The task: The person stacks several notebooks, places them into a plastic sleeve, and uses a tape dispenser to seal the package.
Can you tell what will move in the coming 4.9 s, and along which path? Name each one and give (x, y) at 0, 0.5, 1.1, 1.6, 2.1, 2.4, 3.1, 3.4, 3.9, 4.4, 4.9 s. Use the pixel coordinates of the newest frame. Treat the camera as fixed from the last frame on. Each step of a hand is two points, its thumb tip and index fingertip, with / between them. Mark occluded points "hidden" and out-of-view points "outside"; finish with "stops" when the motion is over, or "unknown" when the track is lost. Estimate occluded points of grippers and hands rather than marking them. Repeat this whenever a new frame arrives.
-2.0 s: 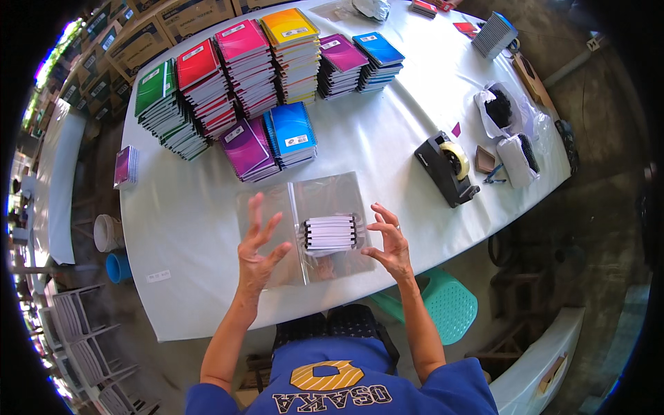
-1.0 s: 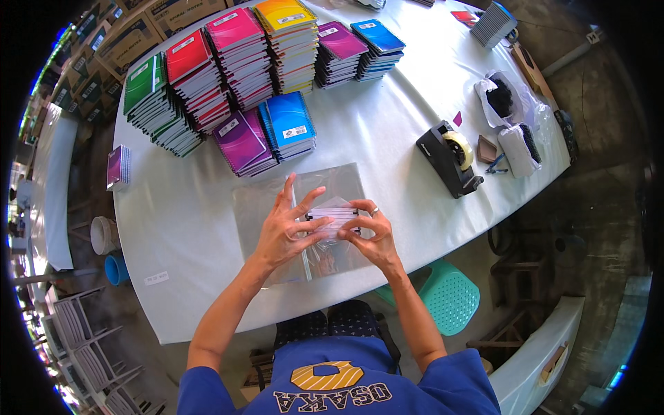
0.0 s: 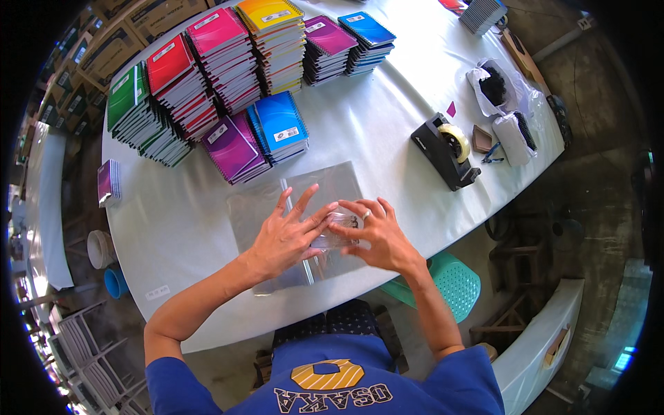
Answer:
bundle of spiral notebooks in a clear plastic sleeve: (335, 230) (332, 233) (330, 233) (335, 234) (334, 233) (339, 236) (347, 222) stops
strip of clear tape: hidden hidden (479, 177) (329, 242) (330, 237) hidden hidden hidden hidden hidden hidden
left hand: (317, 255)/(332, 219) (304, 251)/(323, 226) (299, 252)/(321, 225) (316, 247)/(329, 224) (335, 235)/(346, 202) (352, 250)/(379, 206) (342, 237)/(306, 179) (322, 211)/(327, 171) (319, 227)/(315, 183) (322, 246)/(331, 222) (322, 249)/(338, 226)
right hand: (345, 247)/(335, 228) (482, 163)/(482, 158) (478, 186)/(479, 189) (334, 245)/(330, 259) (330, 246)/(328, 256) (307, 259)/(302, 262) (363, 246)/(376, 204) (391, 230)/(399, 235) (361, 266)/(364, 236) (368, 249)/(374, 240) (393, 224)/(395, 208)

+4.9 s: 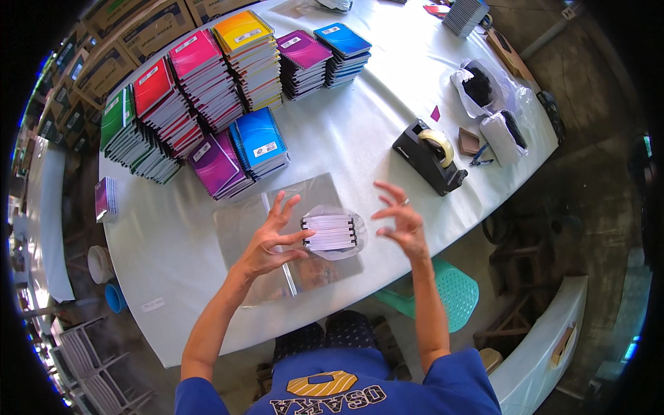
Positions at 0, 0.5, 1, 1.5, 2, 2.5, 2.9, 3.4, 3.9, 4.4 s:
left hand: (303, 261)/(316, 238) (309, 259)/(319, 237) (311, 263)/(312, 235) (313, 259)/(317, 232) (307, 257)/(321, 236) (310, 255)/(322, 234) (316, 243)/(326, 223) (319, 236)/(326, 223) (312, 257)/(328, 223) (302, 260)/(324, 232)
right hand: (370, 233)/(371, 217) (340, 257)/(335, 240) (358, 256)/(342, 230) (338, 270)/(329, 233) (364, 231)/(330, 207) (340, 256)/(336, 241) (335, 242)/(341, 233) (333, 234)/(331, 218) (335, 241)/(329, 230) (426, 201)/(421, 194)

